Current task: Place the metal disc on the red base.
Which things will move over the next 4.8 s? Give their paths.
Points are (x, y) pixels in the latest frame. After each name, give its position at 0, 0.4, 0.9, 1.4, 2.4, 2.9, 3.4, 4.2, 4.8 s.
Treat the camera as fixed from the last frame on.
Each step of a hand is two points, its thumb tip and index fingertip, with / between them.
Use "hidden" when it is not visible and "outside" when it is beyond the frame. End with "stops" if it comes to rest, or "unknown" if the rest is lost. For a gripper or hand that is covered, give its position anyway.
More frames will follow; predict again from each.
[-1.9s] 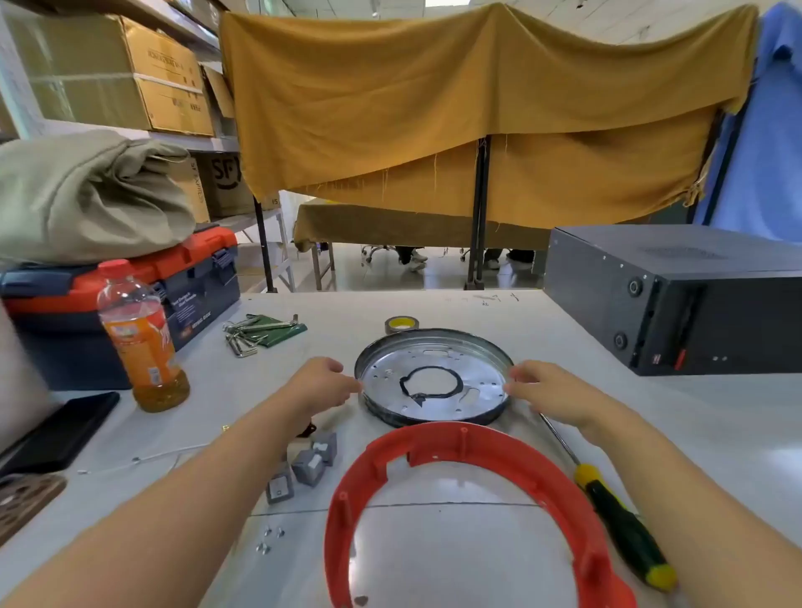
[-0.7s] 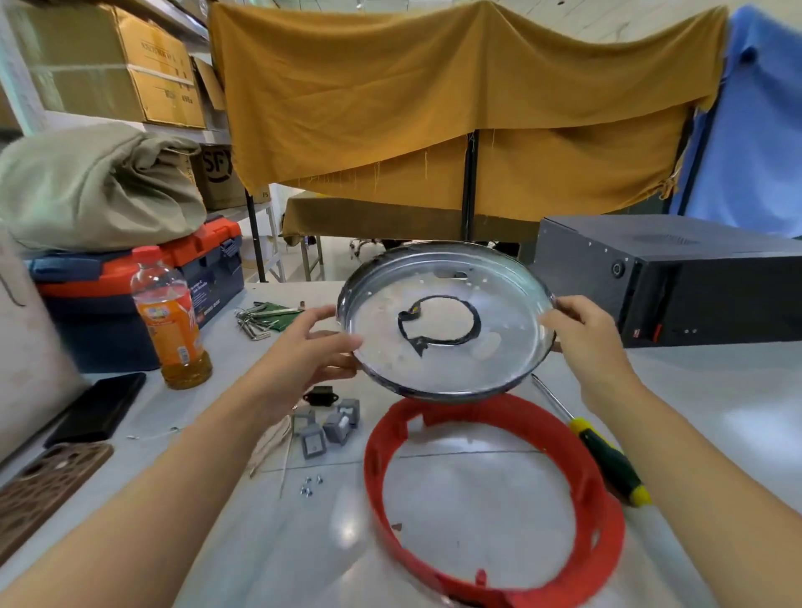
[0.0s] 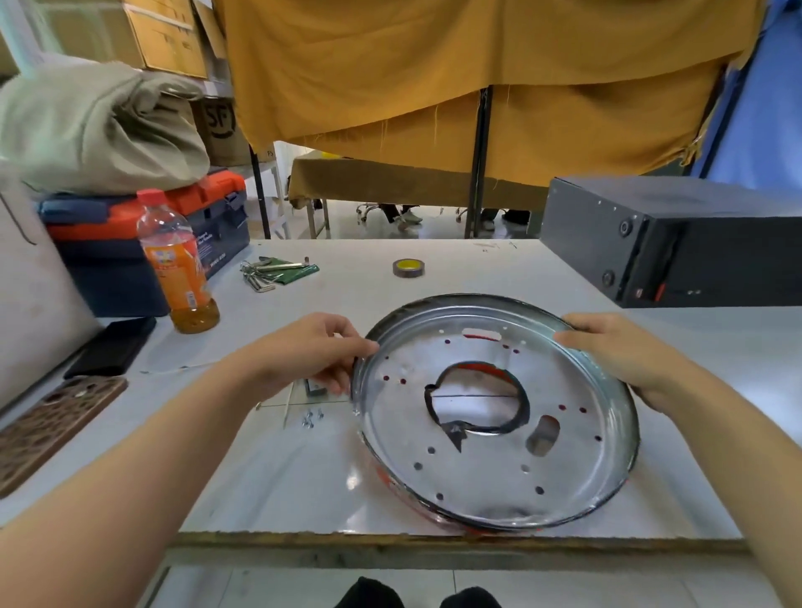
round perforated metal disc: (491, 409) (490, 421) (492, 426) (495, 433) (495, 429) (476, 387) (476, 366) stops
red plastic ring base: (482, 426) hidden hidden hidden hidden hidden hidden (468, 362) (473, 364)
left hand: (377, 346)/(364, 356) (373, 362)/(382, 359) (371, 380)/(368, 375) (368, 388)/(363, 379) (386, 380)/(371, 400) (366, 340)/(365, 349) (362, 323)/(375, 310) (360, 324)/(374, 297) (363, 316)/(370, 304)
right hand: (554, 337)/(542, 349) (549, 351)/(534, 355) (535, 342)/(519, 344) (533, 341)/(515, 342) (531, 349)/(537, 353) (539, 316)/(549, 333) (552, 290)/(572, 306) (556, 293)/(553, 297) (560, 287)/(560, 299)

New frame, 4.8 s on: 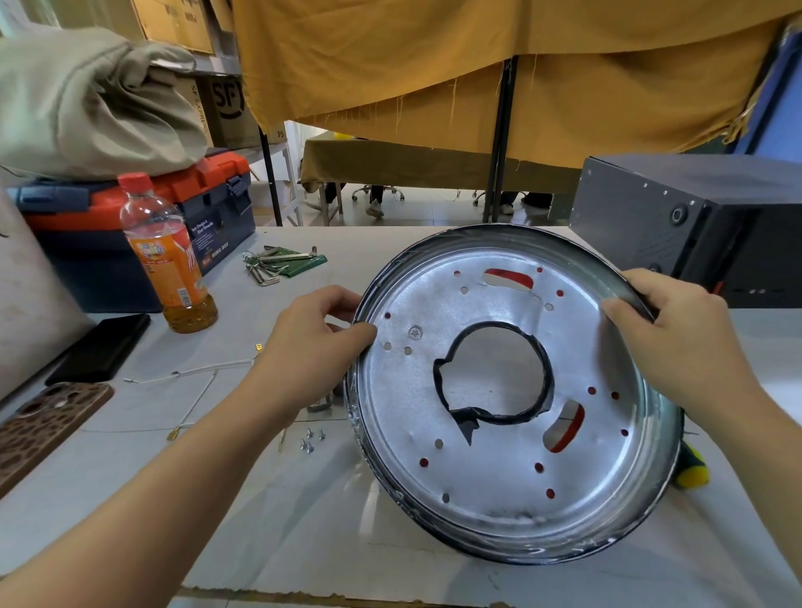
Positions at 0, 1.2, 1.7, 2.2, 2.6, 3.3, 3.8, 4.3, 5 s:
round perforated metal disc: (511, 390) (503, 397) (496, 380) (501, 370) (501, 373) (504, 373) (508, 364) stops
red plastic ring base: (501, 382) (499, 418) (495, 392) (504, 381) (505, 383) (503, 380) (506, 375) stops
left hand: (372, 325)/(380, 311) (383, 333)/(369, 340) (390, 312)/(396, 317) (398, 310)/(400, 305) (391, 315)/(401, 310) (393, 315)/(404, 304) (394, 305)/(400, 295) (396, 308)/(402, 294) (399, 310)/(404, 297)
right hand: (613, 293)/(612, 306) (597, 329)/(600, 344) (606, 310)/(601, 327) (623, 300)/(598, 294) (622, 302)/(597, 290) (625, 300)/(597, 283) (631, 292)/(603, 280) (640, 287)/(614, 277) (632, 293)/(609, 272)

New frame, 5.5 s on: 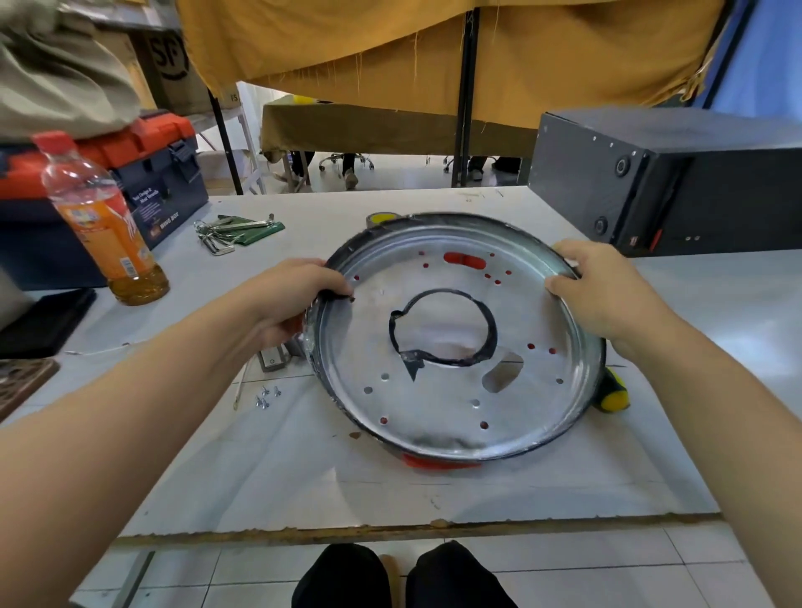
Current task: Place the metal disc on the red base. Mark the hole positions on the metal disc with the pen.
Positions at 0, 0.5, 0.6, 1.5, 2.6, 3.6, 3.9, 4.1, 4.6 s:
round perforated metal disc: (452, 336) (451, 359) (452, 361) (452, 364) (455, 364) (452, 358) stops
red plastic ring base: (449, 357) (445, 382) stops
left hand: (347, 292)/(355, 288) (352, 321)/(352, 325) (355, 327)/(356, 330) (342, 319)/(356, 298) (347, 316)/(358, 299) (277, 378)/(286, 385) (294, 316)/(293, 317) (346, 309)/(350, 300) (419, 332)/(431, 330)
right hand: (551, 275)/(534, 273) (542, 307)/(534, 311) (543, 307)/(537, 313) (381, 370)/(402, 379) (382, 373)/(396, 380) (397, 379)/(392, 381) (401, 366)/(391, 377) (436, 312)/(428, 317) (579, 340)/(576, 339)

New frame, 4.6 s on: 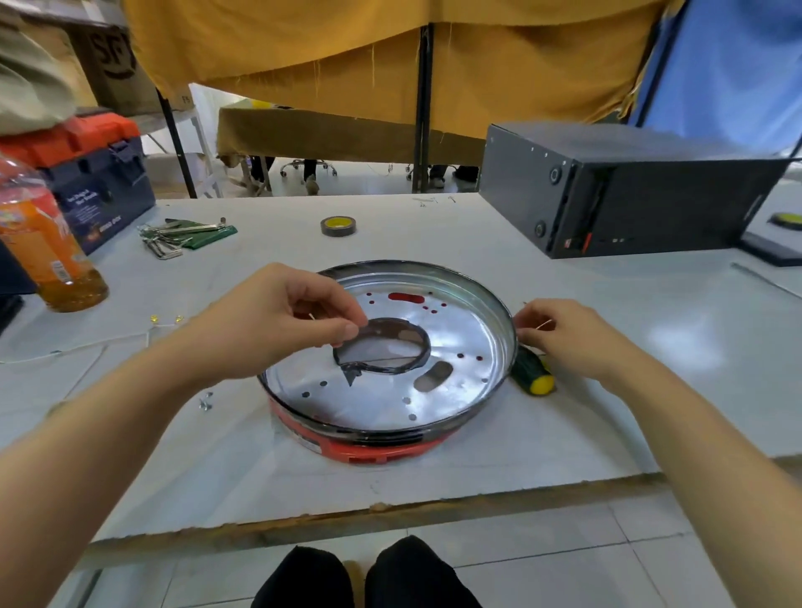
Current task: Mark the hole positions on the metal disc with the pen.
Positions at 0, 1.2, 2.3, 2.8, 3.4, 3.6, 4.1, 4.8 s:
slim gray pen-shaped screwdriver: hidden (469, 254) (390, 337) stops
left hand: (358, 325)/(369, 322) (364, 342)/(372, 339) (329, 399)/(333, 392) (324, 403)/(333, 403) (321, 407)/(327, 408) (321, 409)/(324, 409) (321, 414)/(326, 414) (322, 416)/(322, 411)
right hand: (514, 332)/(512, 331) (455, 247)/(440, 246) (373, 377)/(375, 360) (373, 379)/(376, 362) (372, 379)/(376, 363) (372, 377)/(375, 362) (372, 378)/(376, 363) (369, 377)/(367, 363)

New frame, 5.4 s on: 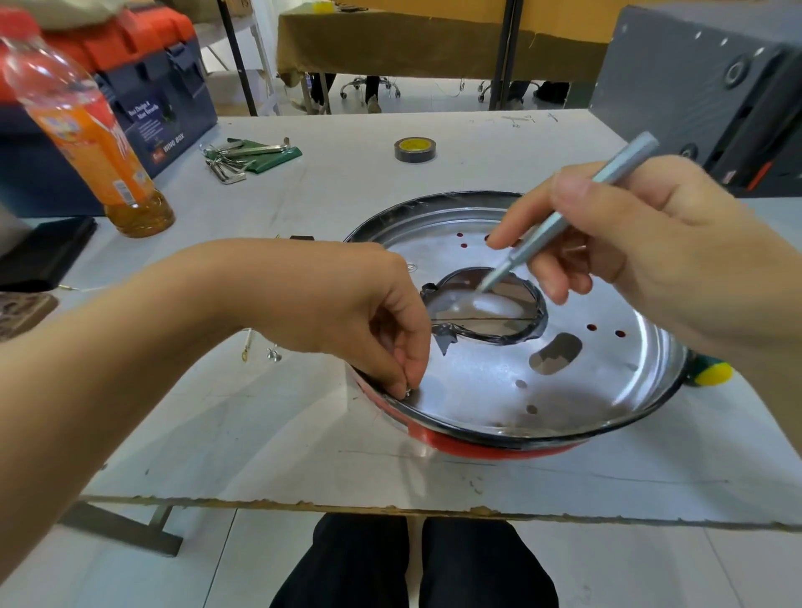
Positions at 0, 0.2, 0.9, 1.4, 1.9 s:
slim gray pen-shaped screwdriver: (566, 214) (500, 273) (435, 319) (429, 319) (414, 323)
left hand: (414, 396)/(420, 389) (413, 397)/(422, 390) (403, 389)/(416, 376) (405, 355)/(431, 358) (402, 350)/(391, 378)
right hand: (540, 176)/(489, 244) (462, 262)/(459, 300) (409, 325)/(413, 336) (408, 336)/(417, 338) (376, 339)/(390, 326)

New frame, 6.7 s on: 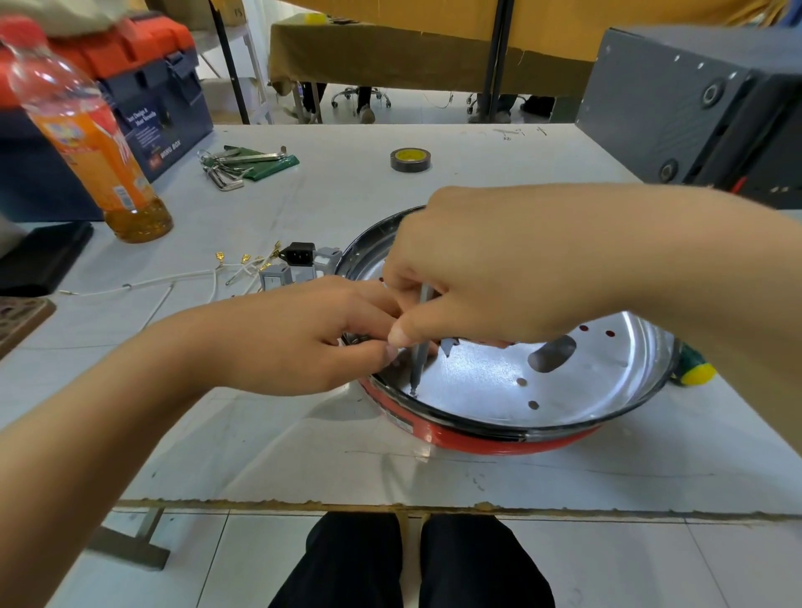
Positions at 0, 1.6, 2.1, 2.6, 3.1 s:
slim gray pen-shaped screwdriver: (422, 328) hidden (420, 325) (431, 306) (511, 259)
left hand: (405, 349)/(406, 383) (409, 347)/(388, 375) (408, 348)/(390, 386) (400, 347)/(430, 371) (312, 233)/(344, 209)

